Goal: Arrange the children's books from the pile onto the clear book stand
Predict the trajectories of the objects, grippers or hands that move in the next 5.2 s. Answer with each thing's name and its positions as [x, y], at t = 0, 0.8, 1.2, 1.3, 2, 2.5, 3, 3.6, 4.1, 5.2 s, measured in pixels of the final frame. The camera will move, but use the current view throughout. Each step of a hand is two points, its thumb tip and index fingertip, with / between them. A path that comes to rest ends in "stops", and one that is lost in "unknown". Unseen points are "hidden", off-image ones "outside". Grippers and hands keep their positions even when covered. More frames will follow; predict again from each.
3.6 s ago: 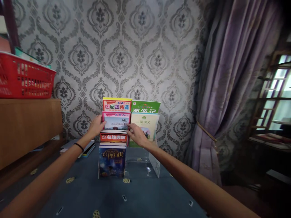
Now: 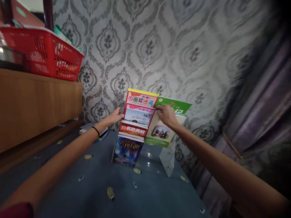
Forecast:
gray-blue notebook: [90, 128] [94, 129] [95, 132] [95, 135] [91, 194] [93, 205] [91, 205] [90, 209] stops
left hand: [122, 116]/[121, 109] [99, 137]/[99, 135] [95, 141]/[98, 140] [92, 146]/[96, 144] outside outside outside [95, 185]/[96, 169] [105, 211]/[109, 184] outside/[100, 197]
right hand: [160, 111]/[154, 108] [115, 189]/[106, 193] [116, 189]/[108, 193] [116, 189]/[107, 193] [100, 201]/[91, 198] [77, 188]/[78, 174] [92, 201]/[93, 181] [95, 215]/[93, 191] outside/[101, 181] [99, 209]/[96, 187]

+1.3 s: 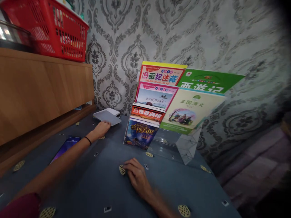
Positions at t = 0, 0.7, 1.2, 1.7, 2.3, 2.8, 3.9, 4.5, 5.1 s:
gray-blue notebook: [107, 118] [104, 169] [106, 177] [104, 176] [103, 179] [102, 180] [102, 181] [104, 184] [114, 198]
left hand: [105, 128]/[110, 126] [83, 196]/[100, 185] [84, 207]/[100, 194] outside/[100, 194] [109, 161]/[110, 147] [118, 183]/[121, 162] [107, 190]/[114, 171] [105, 163]/[108, 153] [102, 189]/[111, 174]
right hand: [128, 168]/[120, 170] [113, 175]/[104, 171] [94, 161]/[95, 150] [107, 173]/[108, 157] [110, 184]/[107, 166] [108, 187]/[113, 159] [112, 180]/[110, 163] outside/[108, 197] outside

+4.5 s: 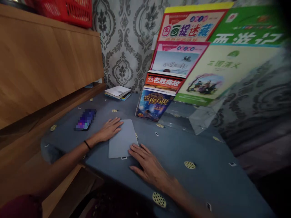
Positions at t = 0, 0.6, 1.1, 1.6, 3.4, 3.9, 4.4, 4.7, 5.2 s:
gray-blue notebook: [123, 139] [128, 147] [128, 149] [143, 161] [150, 164] [162, 153] [208, 102] [232, 78] [208, 88]
left hand: [121, 128]/[123, 122] [120, 146]/[127, 136] unknown
right hand: [130, 166]/[126, 150] [133, 175]/[127, 162] [137, 179]/[130, 161] [163, 180]/[150, 163] [159, 181]/[162, 156] [191, 160]/[179, 153] [251, 113]/[245, 111] [267, 86]/[267, 82] [235, 94]/[232, 91]

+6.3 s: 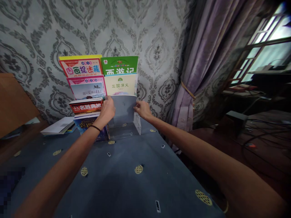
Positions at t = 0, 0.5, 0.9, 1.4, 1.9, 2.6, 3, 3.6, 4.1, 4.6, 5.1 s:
white booklet with gray stripe: [59, 125] [59, 125] [59, 125] [59, 125] [61, 124] [53, 143] [81, 190] [85, 186] [85, 189] [86, 188] [85, 187]
left hand: [110, 106]/[111, 100] [113, 108]/[112, 98] [113, 115]/[113, 100] [103, 130]/[110, 124] [54, 135]/[58, 127] [62, 147]/[65, 146] [92, 171]/[96, 174] [66, 185]/[72, 167] [83, 183]/[87, 170] [62, 193]/[62, 177] [61, 194]/[62, 177]

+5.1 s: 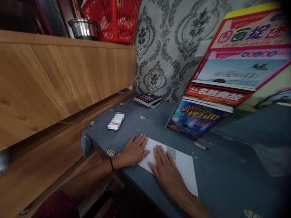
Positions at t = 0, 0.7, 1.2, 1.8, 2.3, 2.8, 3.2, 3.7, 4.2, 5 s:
white booklet with gray stripe: [165, 162] [164, 162] [165, 161] [165, 162] [167, 165] [167, 169] [170, 168] [168, 164] [191, 159] [281, 162]
left hand: [149, 151]/[148, 139] [174, 179]/[169, 156] [160, 179]/[158, 151] [157, 178]/[157, 152] [157, 178]/[156, 152] [157, 180]/[163, 170] [155, 185]/[174, 180] [154, 172]/[165, 176] [180, 150]/[180, 154] [240, 143]/[232, 145]
right hand: [149, 163]/[151, 148] [176, 183]/[177, 163] [177, 185]/[180, 164] [175, 204]/[166, 182] [181, 185]/[180, 163] [188, 206]/[185, 182] [185, 204]/[177, 185] [191, 191]/[181, 175] [198, 174]/[190, 170] outside/[277, 167]

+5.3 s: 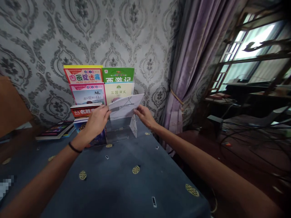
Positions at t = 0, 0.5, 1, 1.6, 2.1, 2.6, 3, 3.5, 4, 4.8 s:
white booklet with gray stripe: [124, 107] [122, 110] [122, 114] [121, 114] [122, 115] stops
black book with colorful cover picture: [55, 130] [55, 130] [55, 130] [55, 130] [55, 130] [55, 130] [55, 130] [57, 128] [59, 143] [67, 190]
left hand: [110, 111]/[110, 115] [109, 111]/[110, 111] [110, 113]/[111, 112] [110, 115]/[112, 112] [111, 115]/[112, 113] [111, 116]/[112, 114] [65, 145]/[64, 145] [60, 134]/[56, 134] unknown
right hand: [133, 110]/[131, 109] [132, 113]/[131, 113] [132, 116]/[130, 116] [132, 117]/[132, 115] [133, 116]/[131, 114] [132, 118]/[130, 116] [128, 141]/[129, 141] [112, 162]/[112, 165] [112, 162]/[112, 166] [104, 174]/[102, 176]

